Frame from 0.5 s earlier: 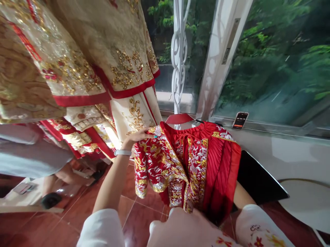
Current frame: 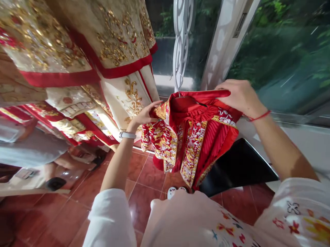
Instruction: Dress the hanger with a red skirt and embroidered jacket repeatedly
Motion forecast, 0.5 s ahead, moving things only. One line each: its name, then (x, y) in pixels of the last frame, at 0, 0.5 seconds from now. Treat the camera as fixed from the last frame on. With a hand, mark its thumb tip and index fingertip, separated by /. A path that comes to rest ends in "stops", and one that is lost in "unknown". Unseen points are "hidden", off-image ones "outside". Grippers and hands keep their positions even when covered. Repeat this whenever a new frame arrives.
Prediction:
red embroidered jacket: (183, 130) (174, 135)
right hand: (215, 100)/(212, 100) (221, 117)/(214, 110)

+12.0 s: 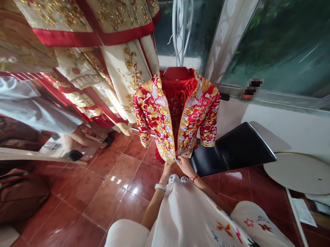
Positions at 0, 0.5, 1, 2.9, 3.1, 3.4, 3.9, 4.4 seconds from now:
red embroidered jacket: (174, 117) (175, 117) (175, 117) (174, 117) (175, 114) (174, 113) (174, 113) (173, 110)
right hand: (177, 161)/(177, 163) (176, 160)/(177, 163) (176, 161)/(176, 164) (174, 140)/(177, 145) (173, 140)/(177, 144) (175, 119)/(178, 123) (187, 105)/(187, 108) (211, 82)/(210, 82)

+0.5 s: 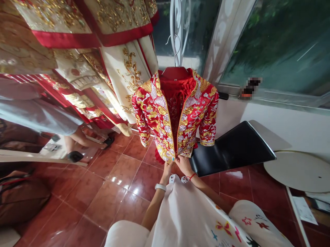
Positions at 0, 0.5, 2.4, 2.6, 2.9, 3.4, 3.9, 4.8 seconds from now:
red embroidered jacket: (174, 117) (174, 117) (174, 116) (175, 113) (174, 112) (174, 113) (173, 110) (174, 108)
right hand: (177, 159)/(177, 163) (176, 161)/(176, 163) (173, 140)/(177, 144) (173, 139)/(177, 143) (175, 119)/(178, 123) (186, 105)/(186, 108) (210, 81)/(209, 82) (176, 108)/(179, 113)

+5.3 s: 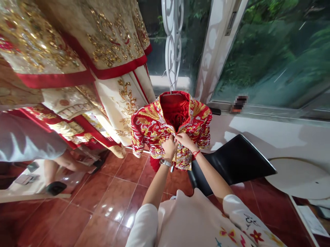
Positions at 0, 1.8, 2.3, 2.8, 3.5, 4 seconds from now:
red embroidered jacket: (172, 129) (165, 131) (172, 133) (173, 132) (178, 131) (167, 130)
right hand: (173, 137)/(176, 142) (177, 111)/(172, 109) (133, 122)/(134, 123) (210, 119)/(217, 108) (215, 116)/(214, 115) (194, 135)/(195, 131)

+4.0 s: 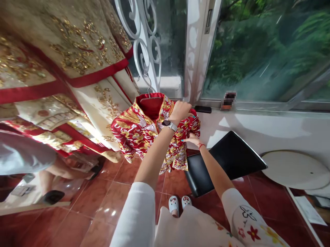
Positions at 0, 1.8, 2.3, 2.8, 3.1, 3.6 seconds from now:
red embroidered jacket: (155, 134) (164, 128) (161, 131) (161, 136) (159, 132) (156, 134)
left hand: (192, 115)/(187, 110) (153, 171)/(150, 172) (167, 157)/(171, 150) (154, 123)/(154, 123) (158, 143)/(160, 142) (164, 158)/(161, 156)
right hand: (183, 136)/(185, 132) (177, 164)/(180, 166) unknown

